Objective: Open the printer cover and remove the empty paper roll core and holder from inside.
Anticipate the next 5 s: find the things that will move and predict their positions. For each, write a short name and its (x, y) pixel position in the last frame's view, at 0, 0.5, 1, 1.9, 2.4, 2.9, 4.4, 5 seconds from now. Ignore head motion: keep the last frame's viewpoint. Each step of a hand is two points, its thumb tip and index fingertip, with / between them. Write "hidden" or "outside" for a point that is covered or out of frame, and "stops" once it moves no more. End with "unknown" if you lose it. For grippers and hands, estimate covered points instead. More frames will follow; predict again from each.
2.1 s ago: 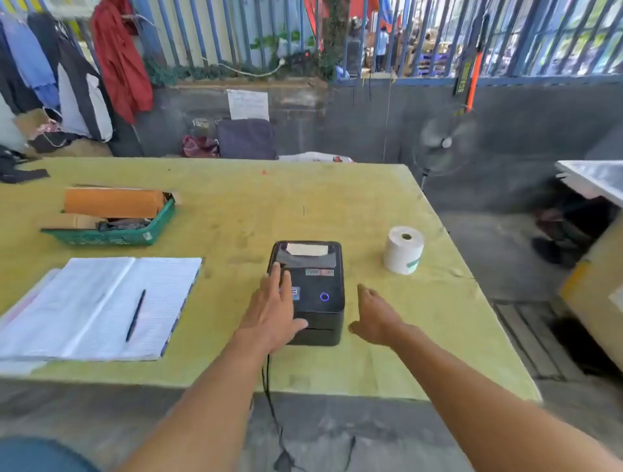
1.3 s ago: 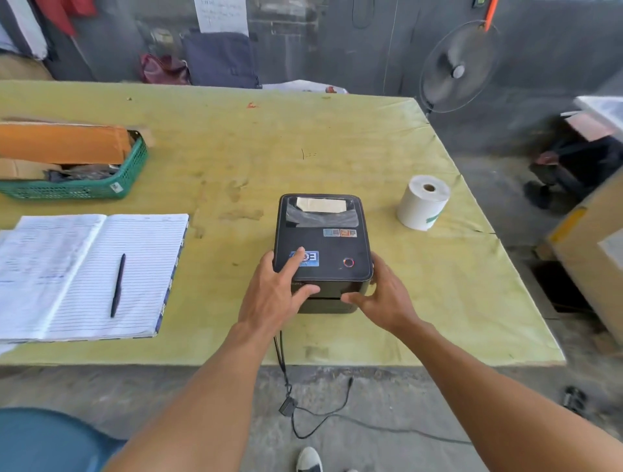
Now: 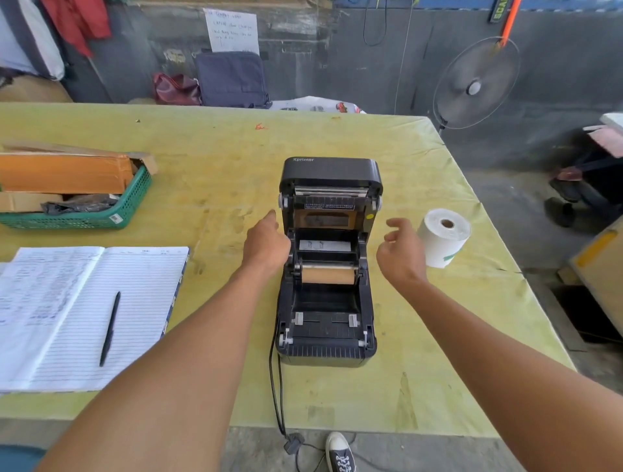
empty brown cardboard core: (328, 276) (328, 274) (329, 259) (438, 339) (460, 342) (465, 332) (462, 309) (468, 332)
black roll holder spindle: (328, 274) (328, 274) (329, 259) (434, 336) (456, 341) (455, 330) (482, 362) (482, 362)
black roll holder end plate: (299, 272) (301, 270) (299, 255) (404, 329) (428, 341) (434, 330) (430, 313) (417, 330)
black roll holder end plate: (356, 274) (356, 273) (358, 257) (473, 346) (522, 339) hidden hidden (523, 346)
left hand: (273, 242)/(273, 212) (304, 279)/(297, 257) (303, 254)/(302, 247) (432, 328)/(411, 321) (449, 334)/(427, 330) (456, 324)/(439, 320) (455, 306)/(440, 304) (425, 320)/(424, 323)
right hand: (388, 248)/(387, 225) (351, 285)/(353, 260) (355, 254)/(354, 248) (464, 327)/(454, 334) (516, 341)/(524, 352) (490, 325)/(482, 337) (468, 307)/(468, 313) (453, 312)/(461, 321)

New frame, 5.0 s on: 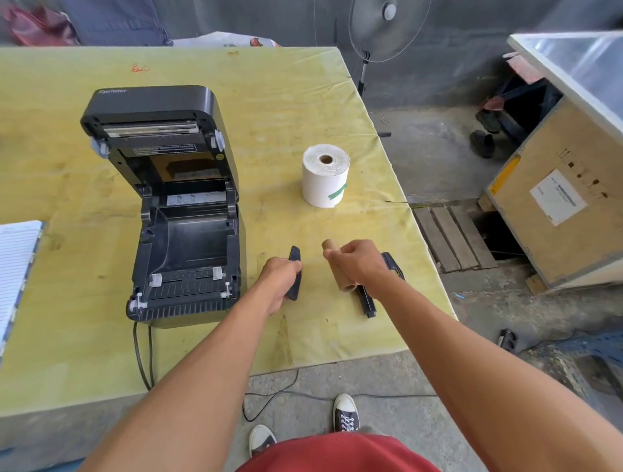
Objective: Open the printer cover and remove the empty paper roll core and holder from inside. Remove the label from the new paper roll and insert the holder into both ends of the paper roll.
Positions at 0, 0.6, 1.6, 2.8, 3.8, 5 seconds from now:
empty brown cardboard core: (339, 267) (328, 282) stops
black roll holder end plate: (294, 272) (290, 289) stops
white paper roll: (325, 176) (325, 176) (325, 176) (328, 168) (313, 176) (309, 177)
small green tape label: (337, 192) (337, 192) (337, 192) (343, 169) (320, 157) (349, 210)
left hand: (300, 262)/(303, 265) (290, 291)/(283, 294) (282, 212)/(282, 205) (341, 155)/(316, 161) (298, 147)/(301, 168) (296, 158)/(297, 171)
right hand: (323, 249)/(336, 257) (320, 274)/(336, 270) (334, 233)/(348, 247) (347, 172)/(349, 167) (327, 134)/(321, 143) (351, 209)/(354, 198)

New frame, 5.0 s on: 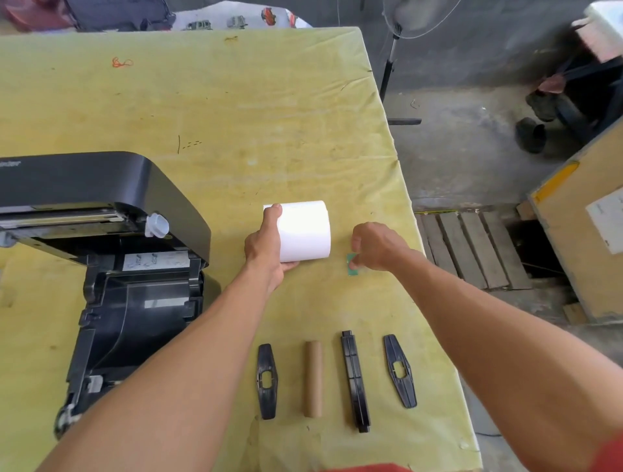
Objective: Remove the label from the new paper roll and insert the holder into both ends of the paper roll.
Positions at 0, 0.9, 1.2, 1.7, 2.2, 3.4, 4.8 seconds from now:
black roll holder spindle: (355, 381) (355, 381) (355, 381) (355, 381) (355, 381) (304, 291) (332, 307)
white paper roll: (299, 232) (271, 270) (253, 333) (255, 386) (275, 337) (239, 292) (280, 318)
left hand: (283, 210)/(283, 226) (250, 229)/(266, 244) (230, 314)/(240, 308) (229, 341)/(247, 358) (242, 298)/(251, 304) (211, 249)/(218, 260) (254, 274)/(253, 291)
right hand: (353, 268)/(357, 253) (285, 276)/(293, 266) (274, 331)/(282, 317) (278, 375)/(293, 357) (367, 377)/(380, 388) (323, 310)/(329, 284) (350, 297)/(360, 310)

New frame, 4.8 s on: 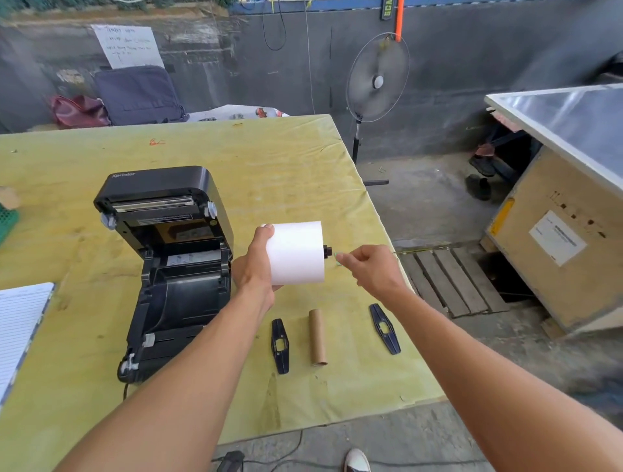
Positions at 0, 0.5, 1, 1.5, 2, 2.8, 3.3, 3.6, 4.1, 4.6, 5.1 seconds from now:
black roll holder spindle: (326, 251) (338, 259) (339, 258) (334, 246) (314, 248) (282, 249) (289, 258) (277, 251) (295, 246) (316, 240) (256, 258)
black roll holder end plate: (280, 346) (280, 346) (280, 346) (280, 346) (280, 346) (280, 346) (272, 284) (273, 248) (267, 254) (239, 237) (178, 250)
black roll holder end plate: (385, 328) (374, 313) (361, 269) (335, 245) (327, 242) (349, 218) (352, 225) (344, 219) (336, 223) (313, 233) (254, 254)
white paper roll: (294, 253) (307, 263) (306, 261) (301, 247) (296, 243) (318, 243) (325, 250) (314, 245) (304, 250) (278, 242) (217, 261)
left hand: (276, 230)/(274, 247) (290, 240)/(290, 255) (290, 238)/(289, 253) (281, 221)/(279, 236) (276, 217)/(276, 234) (287, 318)/(260, 312) (272, 284)/(279, 293) (277, 259)/(291, 251) (263, 247)/(279, 250) (249, 239)/(261, 236) (185, 256)/(201, 251)
right hand: (338, 252)/(346, 265) (381, 317)/(382, 312) (356, 264)/(356, 255) (336, 244)/(334, 228) (332, 242)/(327, 244) (327, 222)/(338, 236) (333, 228)/(343, 243) (321, 221)/(333, 236) (309, 225)/(324, 240) (315, 220)/(307, 233) (244, 242)/(252, 263)

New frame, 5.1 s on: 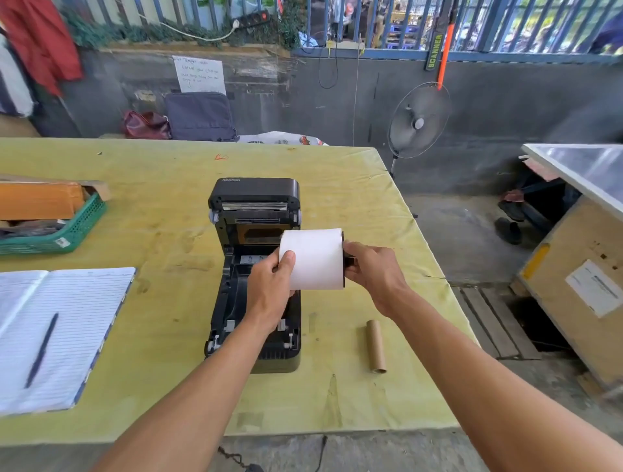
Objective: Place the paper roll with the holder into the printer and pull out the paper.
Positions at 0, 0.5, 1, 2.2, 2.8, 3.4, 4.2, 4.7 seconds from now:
white paper roll: (312, 259) (266, 265) (261, 268) (256, 283) stops
left hand: (289, 250)/(298, 249) (244, 256)/(255, 259) (241, 267)/(248, 275) (239, 285)/(233, 296) (242, 287)/(229, 262) (239, 295)/(250, 260) (240, 309)/(246, 281) (236, 311)/(231, 311)
right hand: (341, 245)/(338, 265) (277, 258)/(297, 258) (268, 267)/(285, 257) (263, 281)/(283, 273) (264, 287)/(283, 249) (265, 294)/(273, 259) (282, 311)/(278, 284) (288, 319)/(287, 307)

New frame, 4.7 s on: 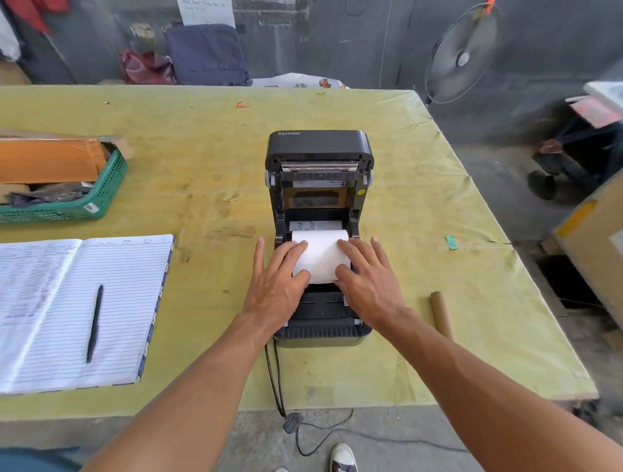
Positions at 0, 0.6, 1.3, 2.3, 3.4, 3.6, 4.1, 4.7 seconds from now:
left hand: (296, 285)/(292, 286) (298, 294)/(302, 291) (303, 305)/(297, 312) (304, 320)/(311, 302) (308, 333)/(317, 307) (313, 321)/(312, 288) (314, 331)/(317, 301) (302, 338)/(310, 329)
right hand: (351, 292)/(351, 280) (359, 310)/(358, 299) (352, 305)/(342, 300) (351, 309)/(340, 297) (335, 313)/(340, 298) (333, 323)/(338, 310) (332, 324)/(338, 300) (347, 328)/(345, 327)

